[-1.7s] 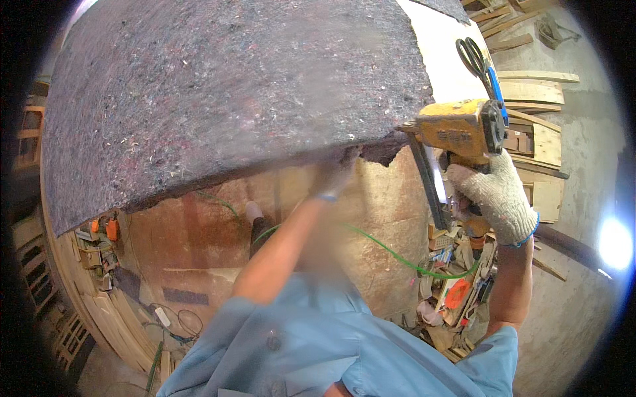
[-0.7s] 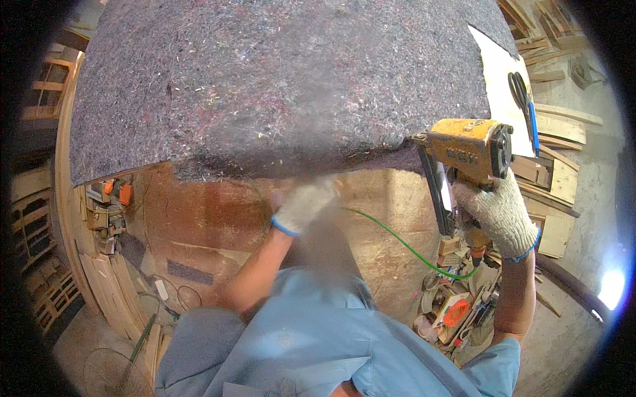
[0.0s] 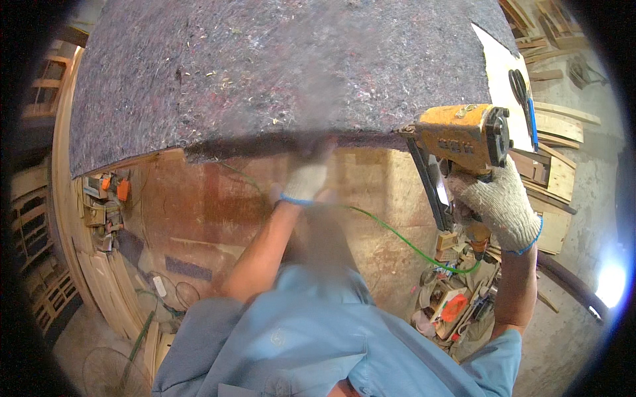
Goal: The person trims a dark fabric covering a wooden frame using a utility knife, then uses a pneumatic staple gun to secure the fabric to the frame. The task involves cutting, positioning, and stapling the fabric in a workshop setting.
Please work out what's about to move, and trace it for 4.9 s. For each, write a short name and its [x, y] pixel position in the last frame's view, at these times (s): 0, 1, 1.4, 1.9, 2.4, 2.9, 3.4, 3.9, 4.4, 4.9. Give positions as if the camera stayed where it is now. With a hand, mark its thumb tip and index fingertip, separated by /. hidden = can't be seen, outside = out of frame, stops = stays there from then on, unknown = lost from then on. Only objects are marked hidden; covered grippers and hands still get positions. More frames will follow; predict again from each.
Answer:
yellow pneumatic staple gun: [459, 155] [359, 133] [305, 126] [451, 125] [536, 97] outside outside outside [501, 7] [506, 26]
large dark grey felt fabric: [313, 69] [318, 56] [315, 46] [327, 50] [350, 41] [329, 39] [332, 42] [322, 43] [336, 39] [330, 40]
left hand: [322, 164]/[330, 136] [349, 147]/[347, 137] [350, 149]/[347, 138] [338, 165]/[340, 161] [384, 184]/[387, 178] [373, 179]/[373, 162] [381, 181]/[377, 163] [371, 176]/[364, 163] [373, 192]/[376, 175] [367, 186]/[375, 171]
right hand: [448, 179]/[448, 161] [345, 166]/[353, 154] [300, 164]/[309, 152] [452, 169]/[445, 163] [536, 109]/[535, 122] outside outside outside [498, 8]/[502, 18] [505, 31]/[504, 39]

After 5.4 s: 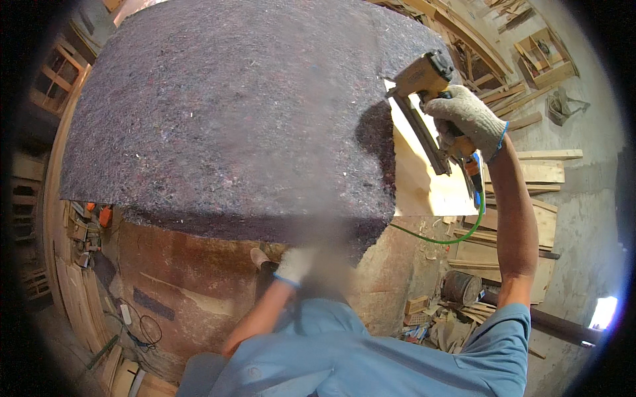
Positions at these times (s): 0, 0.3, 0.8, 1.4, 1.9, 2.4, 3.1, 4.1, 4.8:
yellow pneumatic staple gun: [429, 97] [435, 112] [437, 141] [434, 175] [434, 201] [442, 183] [431, 176] [427, 174] [433, 173]
large dark grey felt fabric: [268, 119] [267, 116] [266, 117] [266, 124] [266, 125] [325, 88] stops
left hand: [309, 260]/[315, 244] [312, 245]/[312, 231] [315, 243]/[311, 238] [313, 250]/[314, 244] [311, 249]/[312, 244] [307, 296]/[307, 288] [369, 128]/[383, 125] [369, 118]/[368, 113] [371, 111]/[358, 109]
right hand: [427, 107]/[434, 116] [433, 126]/[439, 127] [436, 162]/[438, 161] [430, 197]/[431, 187] [432, 224]/[434, 209] [445, 184]/[442, 183] [437, 182]/[428, 191] [439, 187]/[424, 187] [442, 188]/[433, 192]

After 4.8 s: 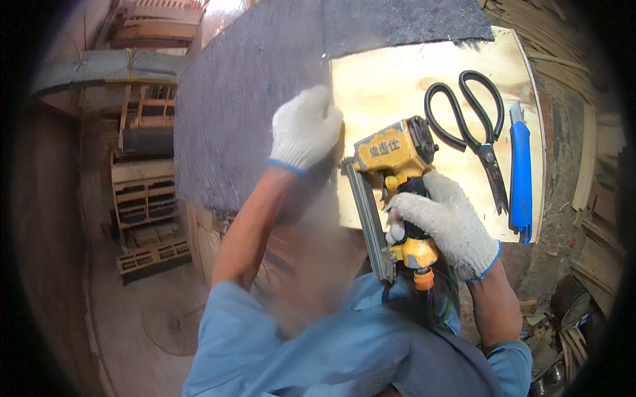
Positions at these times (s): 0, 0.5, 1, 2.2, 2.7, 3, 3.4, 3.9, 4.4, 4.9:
yellow pneumatic staple gun: [396, 177] [398, 186] [416, 181] [398, 198] [372, 241] [373, 234] [415, 287] [430, 290] [436, 270] [358, 41]
large dark grey felt fabric: [263, 109] [263, 109] [301, 127] [304, 143] [317, 131] [312, 128] [266, 130] stops
left hand: [331, 105]/[323, 105] [331, 247]/[336, 237] [385, 224]/[385, 202] [383, 243]/[384, 233] [380, 202]/[384, 187] [400, 211]/[399, 198] [354, 273]/[359, 262] [368, 109]/[342, 75] [363, 76]/[341, 58] [400, 235]/[402, 201]
right hand: [400, 202]/[401, 204] [411, 203]/[405, 200] [429, 180]/[431, 176] [403, 196]/[414, 189] [379, 262]/[389, 227] [381, 253]/[387, 232] [406, 301]/[420, 271] [418, 305]/[426, 293] [426, 304]/[433, 284] [391, 57]/[376, 19]

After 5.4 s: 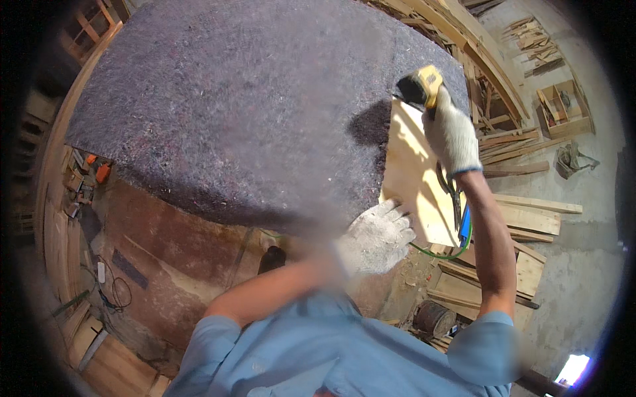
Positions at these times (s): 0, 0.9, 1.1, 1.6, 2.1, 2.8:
yellow pneumatic staple gun: [422, 94] [412, 197] [413, 199] [415, 199] [418, 205] [418, 205]
large dark grey felt fabric: [263, 109] [263, 109] [263, 109] [263, 109] [263, 109] [266, 132]
left hand: [402, 246]/[402, 239] [346, 291]/[351, 282] [333, 287]/[335, 277] [356, 239]/[364, 222] [332, 191]/[336, 176] [310, 206]/[298, 187]
right hand: [434, 110]/[438, 97] [423, 215]/[429, 193] [421, 218]/[429, 201] [417, 226]/[430, 198] [469, 205]/[470, 191] [448, 204]/[448, 192]

